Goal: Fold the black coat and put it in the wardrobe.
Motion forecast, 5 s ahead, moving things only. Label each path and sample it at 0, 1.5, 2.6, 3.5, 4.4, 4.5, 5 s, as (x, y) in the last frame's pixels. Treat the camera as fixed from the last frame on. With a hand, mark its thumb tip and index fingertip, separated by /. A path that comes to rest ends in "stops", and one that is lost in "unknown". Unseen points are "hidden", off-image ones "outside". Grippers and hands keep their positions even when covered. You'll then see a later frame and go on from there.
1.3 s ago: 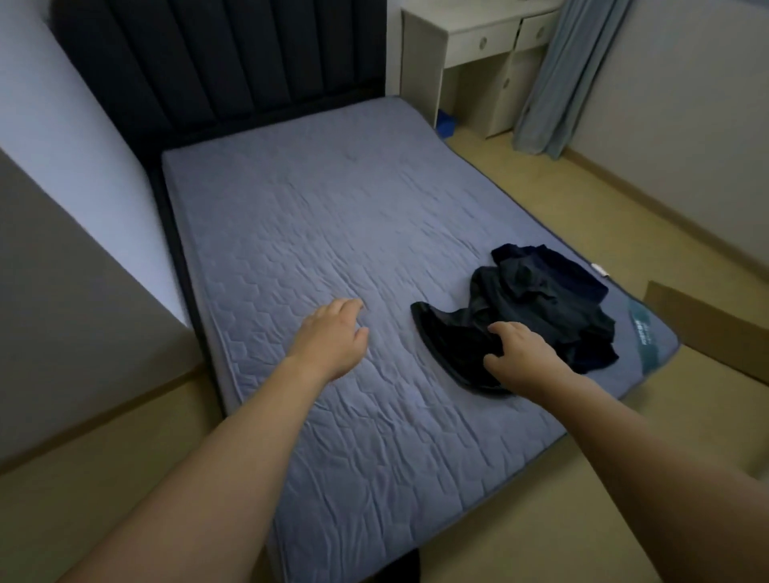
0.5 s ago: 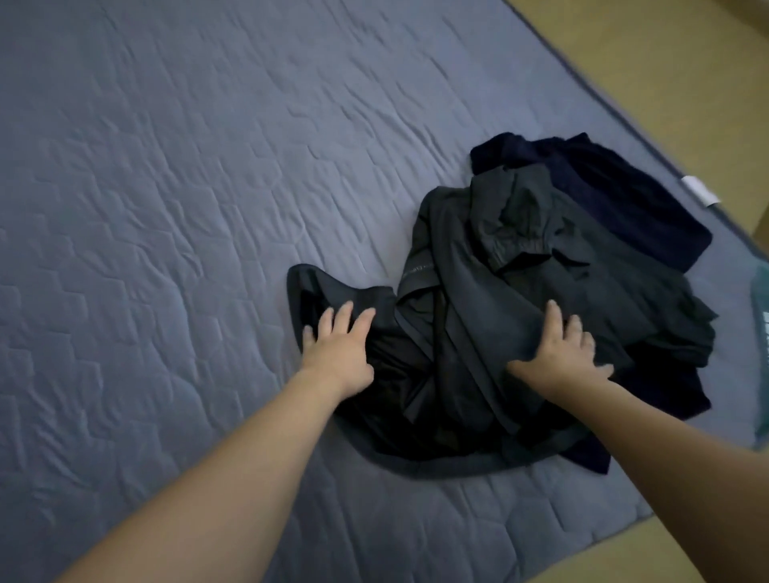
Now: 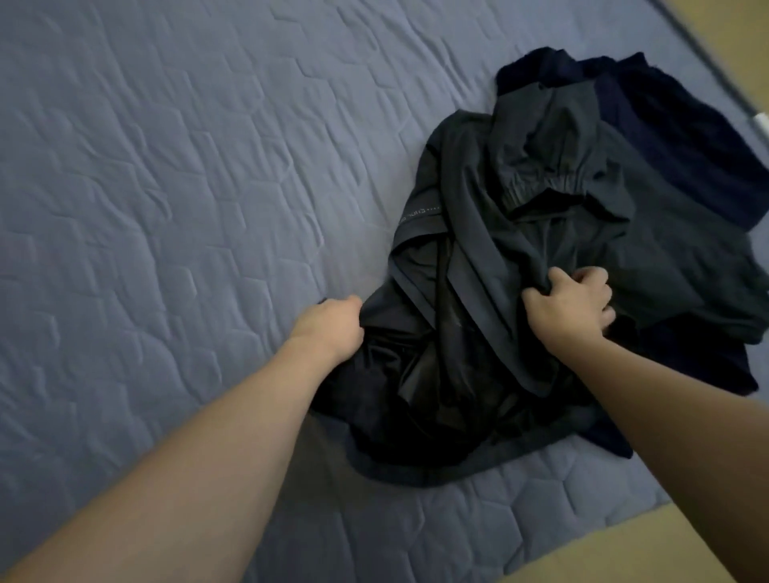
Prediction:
black hooded coat: (511, 288) (123, 373) (181, 385) (72, 458) (158, 382) (168, 377) (127, 374)
left hand: (351, 320)/(350, 314) outside (46, 424)/(55, 416) outside (129, 371)/(130, 356) (90, 356)/(67, 341) (13, 330)/(26, 341)
right hand: (529, 289)/(541, 298) (255, 223)/(268, 211) (343, 256)/(396, 239) (26, 365)/outside (321, 303)/(356, 303) (289, 301)/(313, 298) (148, 369)/(206, 381)

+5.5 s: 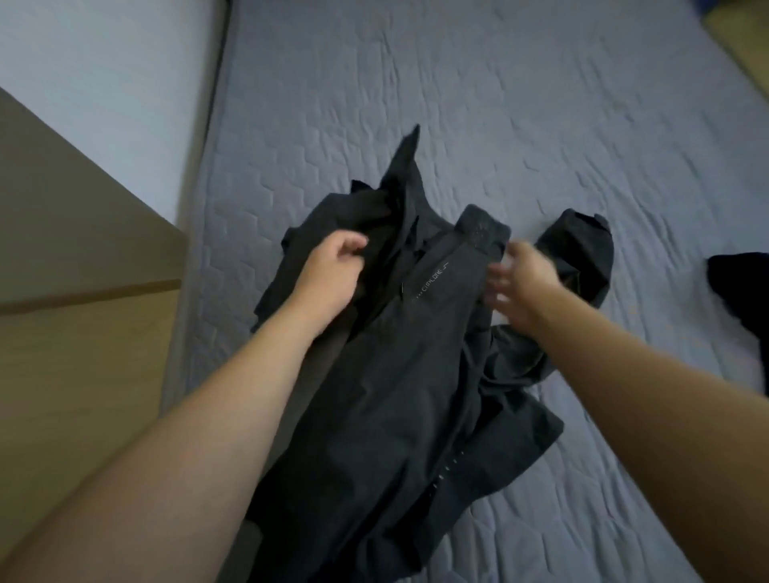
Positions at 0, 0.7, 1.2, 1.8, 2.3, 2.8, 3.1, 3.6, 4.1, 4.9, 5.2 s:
black hooded coat: (402, 367) (474, 374) (490, 353) (458, 396) (481, 393) (425, 459) (428, 429) (441, 409) (484, 412) (422, 399) (412, 395)
left hand: (364, 260)/(375, 246) (518, 535)/(539, 538) (440, 453)/(421, 442) (481, 544)/(461, 519) (367, 497)/(357, 505) (296, 579)/(277, 574) (381, 432)/(357, 403) (468, 314)/(437, 322) (443, 308)/(432, 308) (358, 350)/(355, 329) (259, 329)/(269, 331)
right hand: (503, 243)/(484, 248) (603, 391)/(603, 392) (589, 491)/(645, 476) (591, 508)/(621, 496) (627, 497)/(629, 497) (492, 520)/(505, 527) (546, 409)/(543, 412) (562, 317)/(551, 316) outside/(752, 363) (416, 288)/(426, 287) (427, 289)/(434, 283)

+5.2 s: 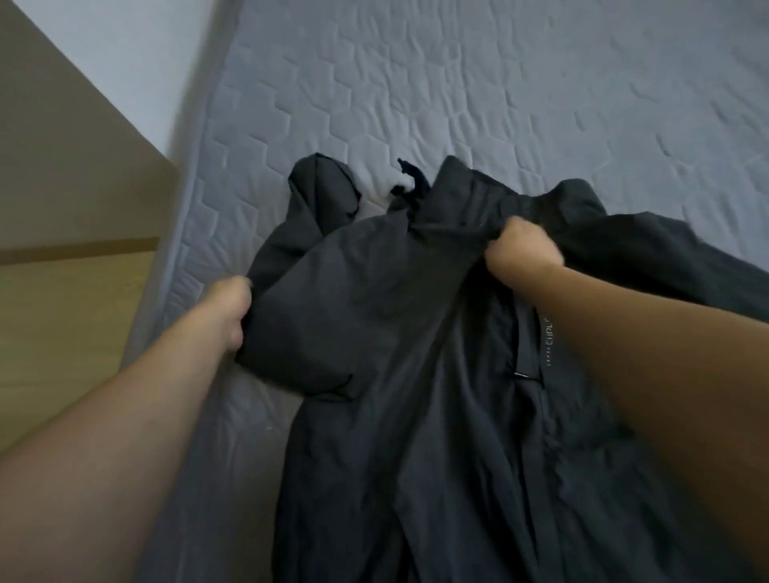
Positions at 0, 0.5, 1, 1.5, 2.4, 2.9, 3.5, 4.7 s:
black hooded coat: (469, 397) (454, 441) (393, 433) (373, 446) (378, 412) (353, 371) (272, 437) (582, 426)
left hand: (255, 285)/(270, 291) outside/(14, 375) (88, 333)/(121, 340) outside/(49, 350) (68, 404)/(112, 412) (110, 382)/(134, 389) (81, 264)/(87, 283) outside
right hand: (501, 243)/(509, 237) (392, 362)/(417, 319) (288, 364)/(316, 294) (287, 379)/(318, 305) (224, 329)/(233, 309) (204, 334)/(227, 283) (383, 259)/(346, 281) outside

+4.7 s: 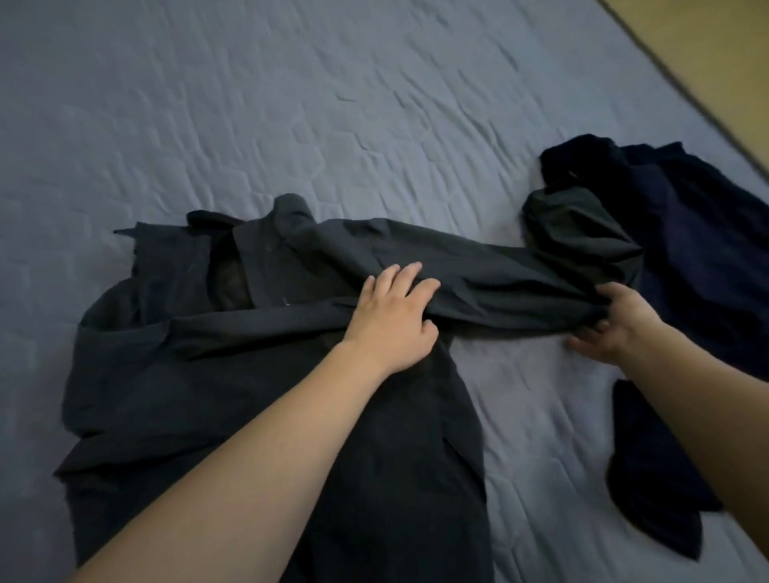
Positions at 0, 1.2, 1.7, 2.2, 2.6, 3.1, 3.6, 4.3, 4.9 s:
black hooded coat: (300, 403) (342, 404) (279, 440) (322, 420) (293, 410) (279, 402) (278, 361) (282, 363) (287, 435)
left hand: (426, 320)/(432, 277) (262, 265)/(268, 239) (235, 320)/(237, 294) (348, 218)/(339, 234) (296, 349)/(289, 301) (221, 331)/(226, 323) (214, 262)/(200, 272) (213, 257)/(197, 254) (247, 312)/(229, 351)
right hand: (590, 285)/(578, 293) (449, 355)/(463, 293) (398, 328)/(410, 334) (437, 354)/(440, 351) (396, 287)/(405, 267) (288, 285)/(323, 287) (306, 254)/(325, 256) (302, 251)/(321, 251) (316, 359)/(299, 351)

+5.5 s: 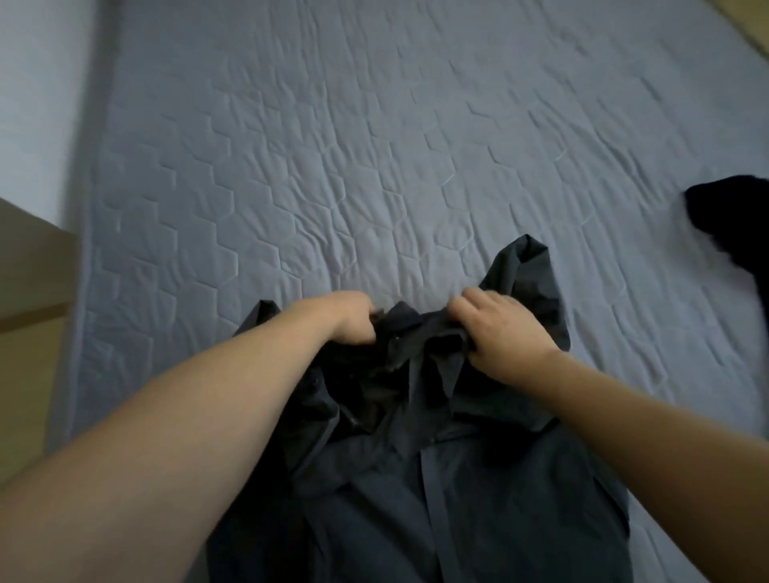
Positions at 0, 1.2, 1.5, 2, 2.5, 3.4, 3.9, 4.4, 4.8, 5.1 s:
black hooded coat: (421, 445) (409, 434) (409, 433) (403, 427) (398, 392) (409, 423) (417, 475) (405, 533) (410, 451) (395, 378)
left hand: (369, 334)/(366, 333) (292, 280)/(330, 296) (284, 301)/(312, 298) (337, 308)/(322, 270) (347, 319)/(325, 287) (349, 354)/(333, 316) (248, 523)/(205, 531) outside (157, 448)/(209, 415) (238, 342)/(244, 355)
right hand: (461, 335)/(455, 313) (465, 313)/(432, 331) (476, 318)/(449, 328) (399, 304)/(406, 260) (423, 296)/(433, 262) (414, 350)/(416, 306) (537, 470)/(614, 452) outside (619, 348)/(595, 353) (521, 300)/(528, 297)

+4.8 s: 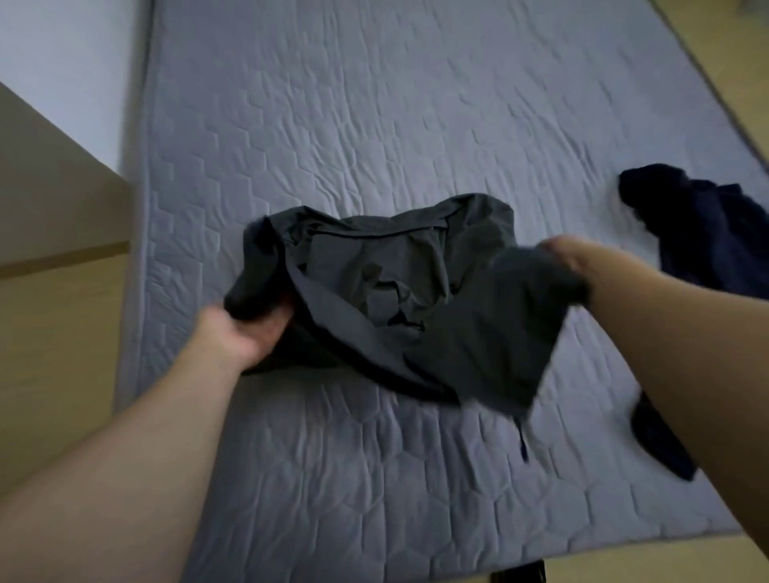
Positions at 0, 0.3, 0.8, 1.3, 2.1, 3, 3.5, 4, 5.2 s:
black hooded coat: (396, 313) (389, 281) (398, 273) (403, 267) (386, 276) (392, 284) (389, 272) (385, 277) (365, 338)
left hand: (238, 302)/(268, 289) (284, 250)/(283, 265) (251, 229)/(244, 248) (361, 237)/(347, 216) (428, 212)/(426, 182) (410, 203)/(410, 204) (423, 224)/(422, 202) (374, 272)/(371, 246) (249, 378)/(257, 384)
right hand: (526, 251)/(515, 260) (475, 230)/(482, 232) (539, 240)/(541, 251) (489, 197)/(478, 221) (482, 223)/(491, 242) (503, 225)/(511, 240) (502, 219)/(513, 236) (504, 217)/(519, 232) (339, 409)/(354, 431)

